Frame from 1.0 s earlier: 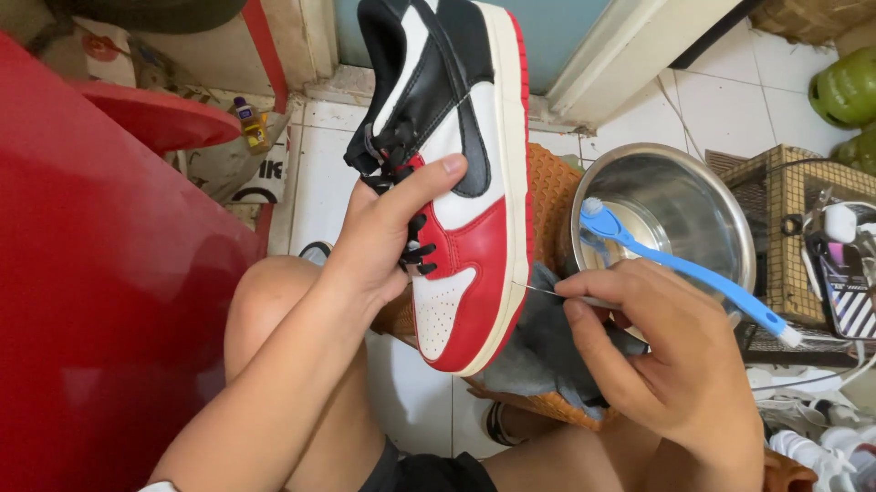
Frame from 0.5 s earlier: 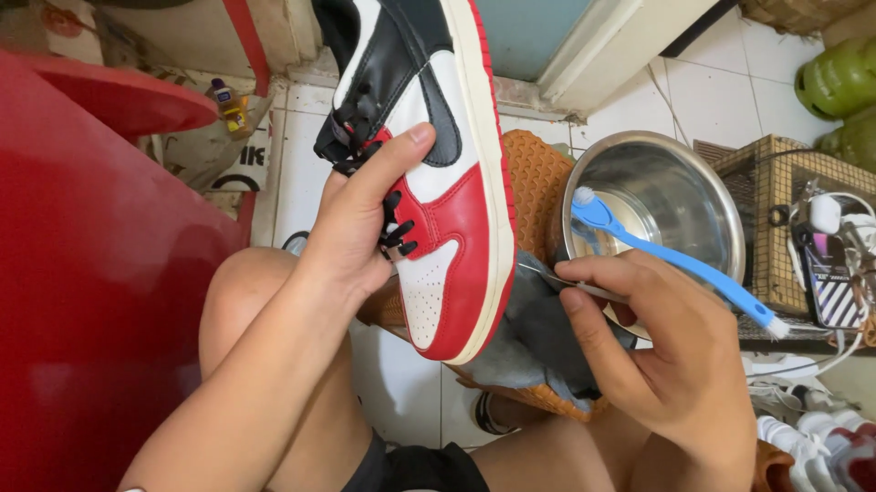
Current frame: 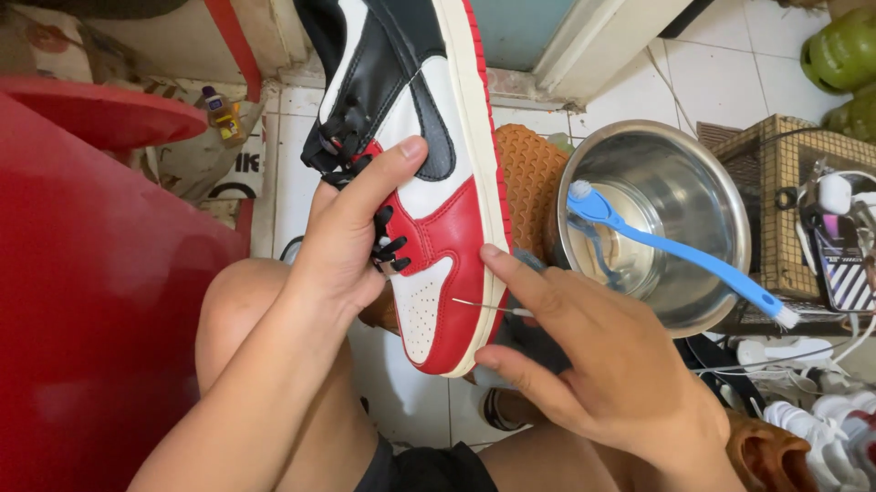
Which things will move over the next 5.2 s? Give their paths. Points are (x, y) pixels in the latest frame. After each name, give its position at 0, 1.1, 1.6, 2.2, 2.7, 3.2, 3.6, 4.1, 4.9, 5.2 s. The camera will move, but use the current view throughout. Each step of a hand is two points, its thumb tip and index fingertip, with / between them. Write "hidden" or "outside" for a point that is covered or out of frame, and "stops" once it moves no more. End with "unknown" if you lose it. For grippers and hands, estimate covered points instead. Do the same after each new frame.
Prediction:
red, white and black sneaker: (418, 171) (414, 165) (410, 164) (406, 165) (395, 152) (403, 140) (365, 139) (353, 151) (326, 143) (412, 282)
thin metal pick tool: (527, 313) (563, 297) (557, 301) (521, 327) (552, 322) (605, 314) (612, 289) (619, 284) (681, 255) (709, 308)
left hand: (417, 147)/(427, 123) (410, 139)/(420, 130) (404, 135)/(415, 127) (403, 137)/(407, 119) (388, 127)/(392, 118) (400, 234)/(390, 103) (434, 225)/(411, 117) (413, 263)/(413, 150) (442, 223)/(423, 153) (411, 204)/(403, 154)
right hand: (486, 356)/(494, 254) (585, 311)/(552, 294) (577, 314)/(546, 296) (503, 352)/(491, 289) (479, 367)/(546, 338) (544, 332)/(619, 304) (545, 288)/(625, 272) (615, 246)/(631, 243) (606, 237)/(669, 255) (626, 322)/(638, 260)

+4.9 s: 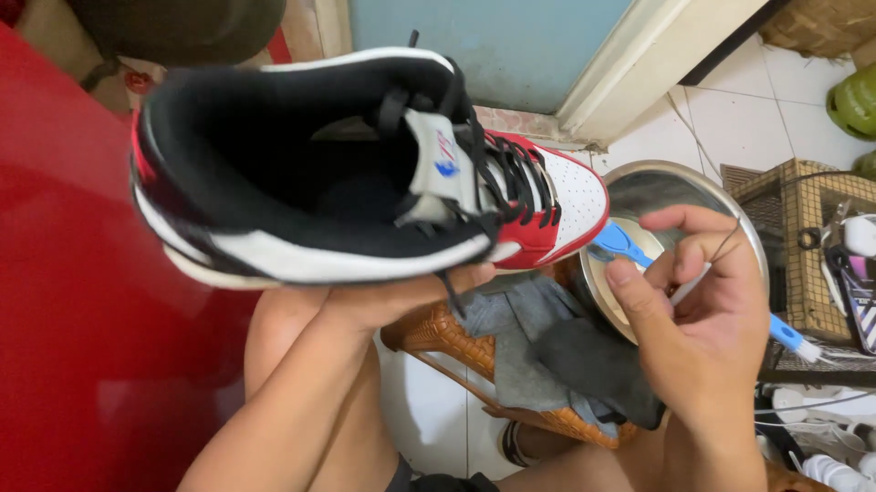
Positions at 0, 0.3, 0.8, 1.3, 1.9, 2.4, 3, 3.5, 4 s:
red, white and black sneaker: (376, 178) (445, 298) (469, 307) (466, 314) (474, 318) (468, 314) (421, 174) (425, 168) (475, 186)
thin metal pick tool: (688, 284) (711, 331) (679, 323) (688, 344) (675, 345) (667, 343) (651, 310) (615, 303) (681, 289)
left hand: (472, 249)/(457, 189) (448, 231)/(442, 189) (462, 235)/(474, 210) (455, 248)/(475, 212) (469, 239)/(475, 220) (456, 232)/(467, 214) (493, 235)/(480, 175) (451, 190)/(447, 161) (445, 192)/(488, 192)
right hand: (620, 267)/(677, 284) (636, 340)/(648, 286) (630, 299)/(614, 312) (641, 320)/(624, 323) (624, 345)/(620, 327) (620, 340)/(620, 310) (633, 297)/(620, 286) (593, 295)/(587, 289) (589, 304)/(668, 244)

